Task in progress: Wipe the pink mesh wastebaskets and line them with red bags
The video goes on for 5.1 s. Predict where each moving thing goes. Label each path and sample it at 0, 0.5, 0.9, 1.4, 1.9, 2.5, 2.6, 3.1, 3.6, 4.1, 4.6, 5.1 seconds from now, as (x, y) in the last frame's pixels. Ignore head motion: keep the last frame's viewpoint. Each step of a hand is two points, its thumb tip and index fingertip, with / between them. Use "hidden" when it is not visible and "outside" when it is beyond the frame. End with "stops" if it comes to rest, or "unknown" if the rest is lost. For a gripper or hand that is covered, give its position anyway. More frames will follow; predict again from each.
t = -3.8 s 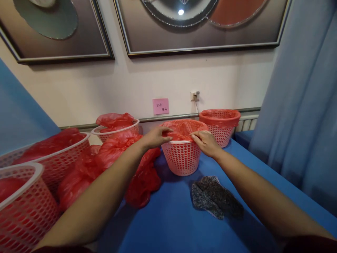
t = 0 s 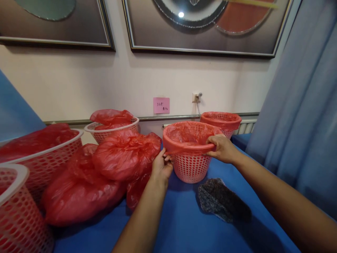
pink mesh wastebasket: (192, 156) (192, 155) (192, 154) (193, 154) (195, 150) (198, 150) (198, 150) (202, 150) (198, 150) stops
red liner bag: (192, 137) (191, 137) (192, 138) (194, 135) (196, 132) (200, 134) (199, 134) (204, 132) (199, 133) stops
left hand: (166, 148)/(163, 152) (181, 149)/(178, 156) (183, 163)/(181, 168) (186, 148)/(183, 145) (194, 148)/(190, 140) (179, 140)/(186, 140) (178, 144)/(188, 142) (173, 143)/(181, 132) (165, 142)/(174, 131) (176, 142)/(180, 144) (169, 145)/(176, 136) (179, 187)/(185, 182)
right hand: (203, 153)/(209, 149) (206, 155)/(206, 148) (204, 157)/(205, 146) (214, 154)/(206, 137) (208, 164)/(208, 151) (233, 153)/(231, 142) (225, 143)/(225, 128) (190, 147)/(196, 144) (205, 149)/(208, 148) (209, 133)/(208, 137) (214, 148)/(210, 140) (212, 149)/(212, 149)

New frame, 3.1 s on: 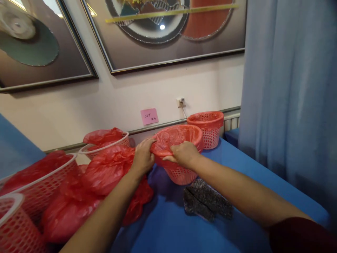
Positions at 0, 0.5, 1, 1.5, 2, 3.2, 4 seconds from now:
pink mesh wastebasket: (180, 157) (175, 157) (176, 161) (176, 160) (175, 160) (167, 144) (166, 144)
red liner bag: (177, 140) (173, 142) (174, 145) (174, 143) (173, 143) (166, 131) (170, 130)
left hand: (152, 155)/(159, 143) (145, 155)/(152, 143) (154, 153)/(159, 154) (149, 157)/(156, 147) (167, 194)/(173, 189) (171, 199)/(178, 197) (174, 203)/(180, 199)
right hand: (164, 157)/(174, 151) (180, 156)/(185, 154) (183, 140)/(186, 143) (186, 154)/(183, 146) (190, 154)/(189, 154) (176, 136)/(175, 135) (176, 162)/(173, 152)

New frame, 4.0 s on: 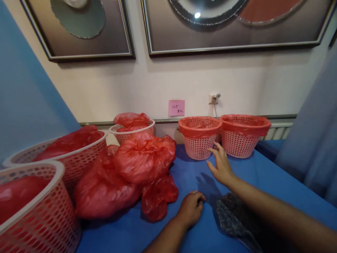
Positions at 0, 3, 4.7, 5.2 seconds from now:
pink mesh wastebasket: (34, 211) outside hidden hidden
filled red trash bag: (20, 204) hidden outside outside
left hand: (200, 205)/(207, 203) outside/(238, 234) outside (21, 247)/(21, 250)
right hand: (209, 161)/(207, 149) outside outside outside/(260, 248)

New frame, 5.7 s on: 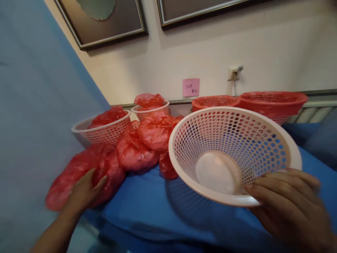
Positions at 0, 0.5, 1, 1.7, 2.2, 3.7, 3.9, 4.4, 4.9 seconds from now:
pink mesh wastebasket: (232, 156) (260, 124) (233, 149) (239, 142) (224, 139) (222, 139) (223, 138) (223, 139) (226, 141)
filled red trash bag: (87, 176) (99, 175) (99, 175) (99, 175) (99, 175) hidden hidden hidden hidden
gray speckled cloth: hidden (243, 191) (243, 191) (242, 182) (292, 189) (295, 190) (292, 188) (288, 178) (283, 177)
left hand: (106, 174)/(99, 171) (157, 164)/(156, 154) (232, 143)/(226, 135) (224, 154)/(221, 149) (221, 165)/(221, 159) (216, 164)/(217, 159) (216, 164)/(217, 159) (216, 164)/(218, 160) (224, 166)/(219, 149)
right hand: (250, 193)/(247, 193) (242, 169)/(234, 163) (195, 192)/(194, 187) (248, 189)/(243, 171) (281, 198)/(265, 178) (301, 183)/(301, 178) (305, 185)/(300, 173) (283, 184)/(293, 175) (286, 191)/(277, 174)

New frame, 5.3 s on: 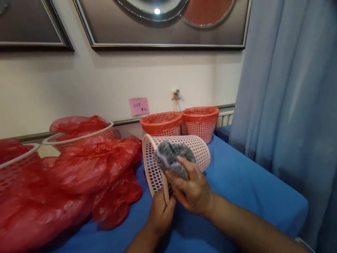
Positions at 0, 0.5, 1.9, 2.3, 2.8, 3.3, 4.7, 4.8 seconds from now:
pink mesh wastebasket: (175, 160) (173, 161) (170, 162) (170, 160) (168, 159) (171, 158) stops
gray speckled cloth: (174, 159) (183, 165) (190, 159) (209, 153) (198, 151) (176, 177) (202, 156) (207, 153)
left hand: (176, 188)/(179, 174) (181, 198)/(186, 184) (178, 194)/(182, 183) (177, 191)/(180, 180) (172, 188)/(175, 181) (174, 191)/(176, 189) (177, 195)/(181, 182) (177, 192)/(183, 184)
right hand: (179, 184)/(172, 169) (184, 187)/(182, 170) (194, 175)/(191, 163) (206, 153)/(208, 146) (199, 161)/(199, 150) (182, 193)/(176, 188) (200, 160)/(199, 151) (204, 154)/(205, 147)

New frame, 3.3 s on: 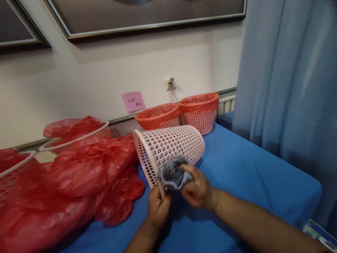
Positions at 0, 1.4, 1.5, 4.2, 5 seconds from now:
gray speckled cloth: (174, 174) (202, 148) (207, 144) (205, 146) (192, 147)
left hand: (173, 188)/(175, 185) (177, 191)/(181, 177) (177, 188)/(182, 179) (174, 192)/(181, 177) (168, 180)/(170, 175)
right hand: (181, 190)/(173, 186) (199, 153)/(198, 143) (204, 145)/(205, 137) (202, 149)/(202, 142) (192, 164)/(188, 152)

